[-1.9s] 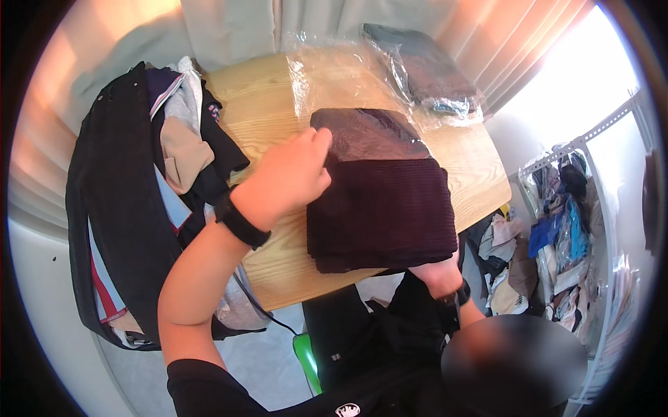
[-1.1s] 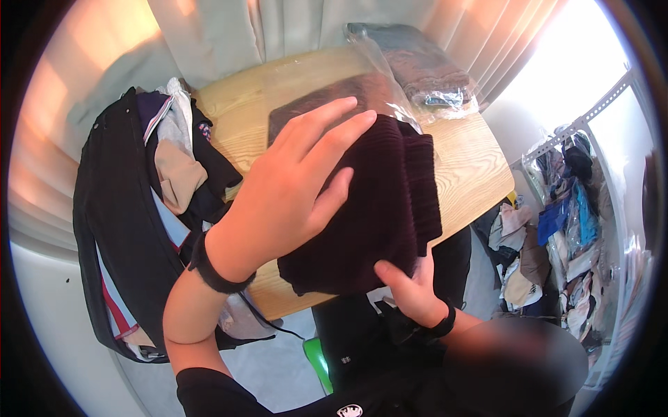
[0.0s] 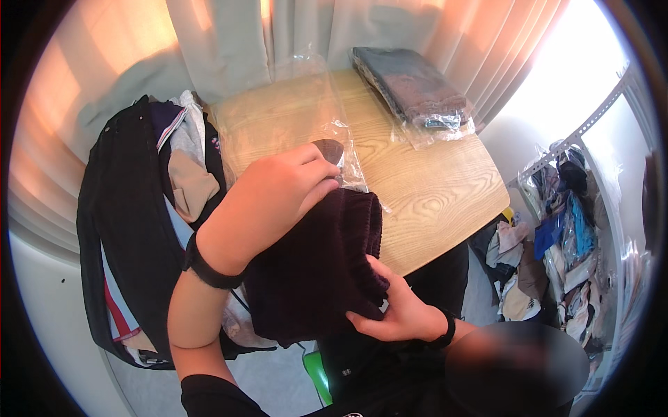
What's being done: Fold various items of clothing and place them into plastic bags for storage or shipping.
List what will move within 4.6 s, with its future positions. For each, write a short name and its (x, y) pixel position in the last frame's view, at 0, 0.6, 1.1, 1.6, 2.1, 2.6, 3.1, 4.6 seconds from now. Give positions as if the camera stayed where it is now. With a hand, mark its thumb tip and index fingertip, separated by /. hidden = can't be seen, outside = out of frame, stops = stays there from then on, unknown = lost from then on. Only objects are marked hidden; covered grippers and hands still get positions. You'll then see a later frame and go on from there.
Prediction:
dark purple knit garment: (308, 238) (305, 251) (334, 231) (329, 229) (367, 181) (352, 166) (357, 176) (348, 211)
clear plastic bag: (290, 123) (271, 121) (270, 133) (290, 143) (322, 122) (294, 94) (299, 101) (298, 157)
left hand: (329, 187)/(335, 173) (324, 183)/(323, 177) (342, 179)/(346, 162) (316, 203)/(320, 192) (305, 177)/(312, 164) (345, 182)/(348, 141) (326, 167)/(348, 116) (348, 225)/(356, 206)
right hand: (353, 316)/(353, 252) (380, 342)/(320, 297) (407, 272)/(413, 208) (387, 250)/(373, 241) (418, 207)/(404, 200) (378, 241)/(391, 198) (402, 248)/(414, 185) (421, 228)/(395, 220)

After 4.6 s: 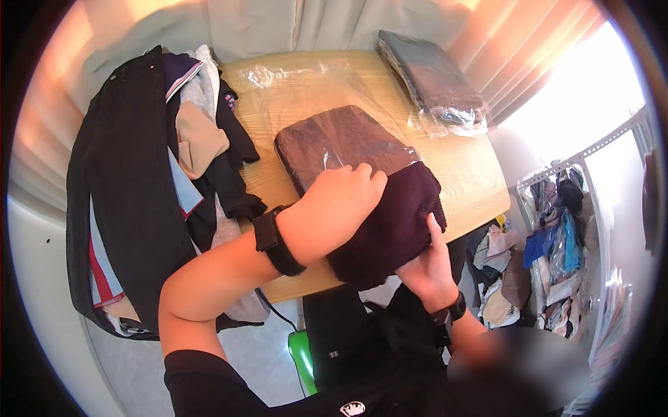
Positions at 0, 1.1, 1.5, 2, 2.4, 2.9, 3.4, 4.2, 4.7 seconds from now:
dark purple knit garment: (360, 188) (396, 124) (412, 117) (379, 131) (413, 126) (460, 67) (436, 71) (440, 64) (440, 64)
clear plastic bag: (318, 125) (353, 66) (399, 64) (396, 86) (429, 133) (461, 70) (438, 74) (443, 70) (443, 70)
left hand: (361, 202)/(371, 183) (369, 181)/(390, 144) (386, 165)/(445, 134) (405, 248)/(452, 207) (438, 291)/(475, 271) (394, 248)/(415, 224) (352, 261)/(367, 238) (443, 327)/(469, 311) (393, 305)/(407, 307)
right hand: (431, 215)/(405, 203) (422, 186)/(421, 162) (404, 217)/(419, 170) (384, 232)/(387, 215) (444, 182)/(446, 164) (489, 87)/(481, 85) (470, 95)/(469, 90) (464, 126)/(465, 124) (424, 127)/(431, 118)

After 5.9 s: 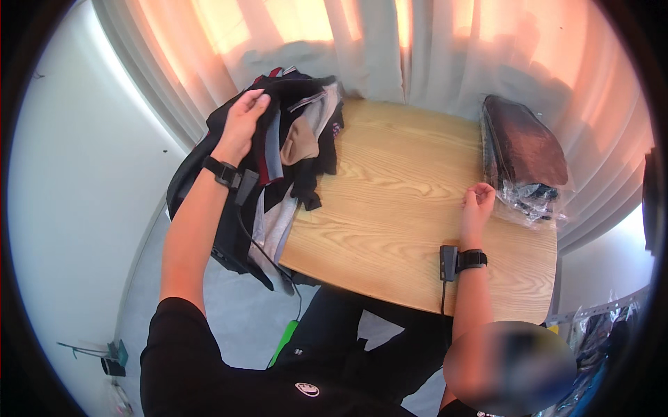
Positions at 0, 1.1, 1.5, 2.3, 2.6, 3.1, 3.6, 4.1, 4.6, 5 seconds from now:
black jeans: (224, 146) (303, 231) (314, 239) (367, 267) (364, 264) (372, 282) (363, 264) (361, 260) (365, 264) (401, 239)
left hand: (270, 97)/(274, 91) (253, 281)/(265, 283) (201, 274)/(215, 264) (183, 228)/(202, 216) (201, 215)/(194, 198) (169, 206)/(176, 203) (209, 197)/(209, 195) (213, 187)/(216, 190) (187, 170)/(184, 170) (243, 164)/(239, 155)
right hand: (471, 190)/(478, 183) (395, 181)/(422, 175) (468, 204)/(488, 199) (519, 338)/(536, 327) (492, 355)/(502, 343) (579, 354)/(586, 337) (537, 276)/(538, 277) (544, 274)/(555, 275) (555, 290)/(559, 291) (553, 282)/(565, 283)

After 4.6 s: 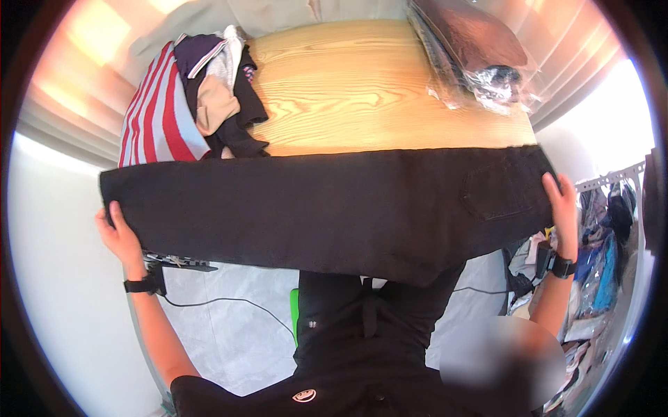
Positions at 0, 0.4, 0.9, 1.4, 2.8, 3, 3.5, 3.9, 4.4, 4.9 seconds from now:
black jeans: (339, 211) (369, 166) (352, 167) (344, 166) (413, 164) (414, 166) (405, 166) (402, 167) stops
left hand: (116, 202)/(114, 203) (167, 162)/(159, 154) (161, 183)/(156, 186) (153, 189)/(155, 197) (345, 200)/(341, 154) (308, 202)/(299, 166) (274, 208)/(268, 170) (291, 188)/(287, 166) (295, 182)/(317, 128) (287, 205)/(288, 153)
right hand: (548, 175)/(550, 175) (540, 167)/(552, 167) (437, 220)/(433, 189) (429, 229)/(425, 217) (429, 227)/(425, 218) (431, 228)/(428, 214) (378, 159)/(396, 131) (381, 125)/(393, 141) (383, 136)/(388, 113) (388, 149)/(393, 120)

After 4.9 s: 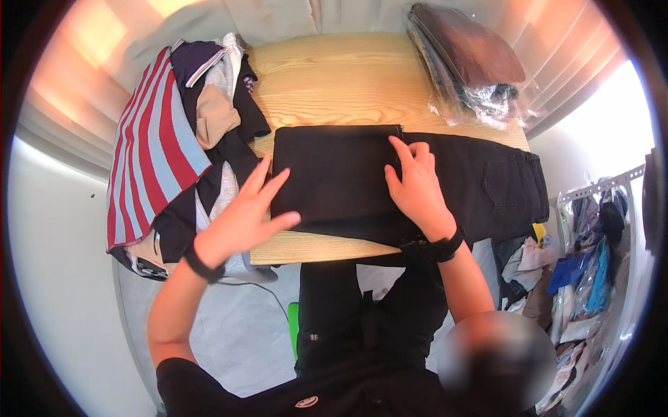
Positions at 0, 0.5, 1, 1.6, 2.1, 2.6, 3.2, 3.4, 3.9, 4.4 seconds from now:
black jeans: (405, 186) (413, 188) (423, 191) (421, 190) (431, 191) (357, 187) (352, 186) (353, 186) (357, 184) (369, 207)
left hand: (293, 222)/(294, 169) (291, 229)/(290, 199) (295, 217)/(287, 202) (306, 218)/(293, 189) (313, 222)/(295, 184) (312, 232)/(297, 191) (309, 231)/(268, 181) (293, 225)/(267, 185) (317, 221)/(311, 189) (341, 301)/(342, 265)
right hand: (393, 166)/(399, 137) (396, 183)/(407, 160) (519, 234)/(532, 227) (533, 211)/(531, 206) (539, 208)/(546, 196) (367, 232)/(343, 194) (353, 216)/(328, 185) (342, 221)/(323, 188) (369, 227)/(393, 179) (448, 223)/(463, 188)

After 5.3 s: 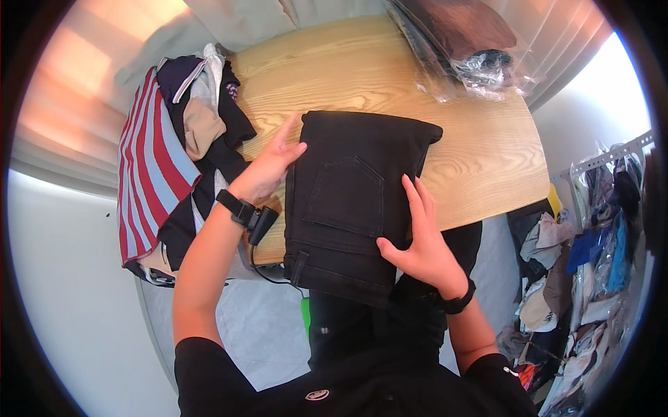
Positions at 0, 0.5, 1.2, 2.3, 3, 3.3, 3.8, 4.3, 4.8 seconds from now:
black jeans: (353, 203) (356, 198) (352, 189) (365, 158) (373, 161) (378, 167) (275, 274) (242, 270) (369, 250)
clear plastic bag: hidden hidden hidden hidden hidden (630, 227) (378, 135) (345, 137) (345, 137)
left hand: (308, 142)/(313, 125) (322, 189)/(314, 141) (322, 262)/(302, 224) (335, 211)/(307, 180) (353, 212)/(325, 184) (356, 227)/(330, 183) (256, 330)/(256, 297) (253, 356)/(243, 310) (345, 276)/(345, 254)
right hand: (383, 240)/(411, 177) (400, 179)/(426, 141) (410, 258)/(411, 219) unknown

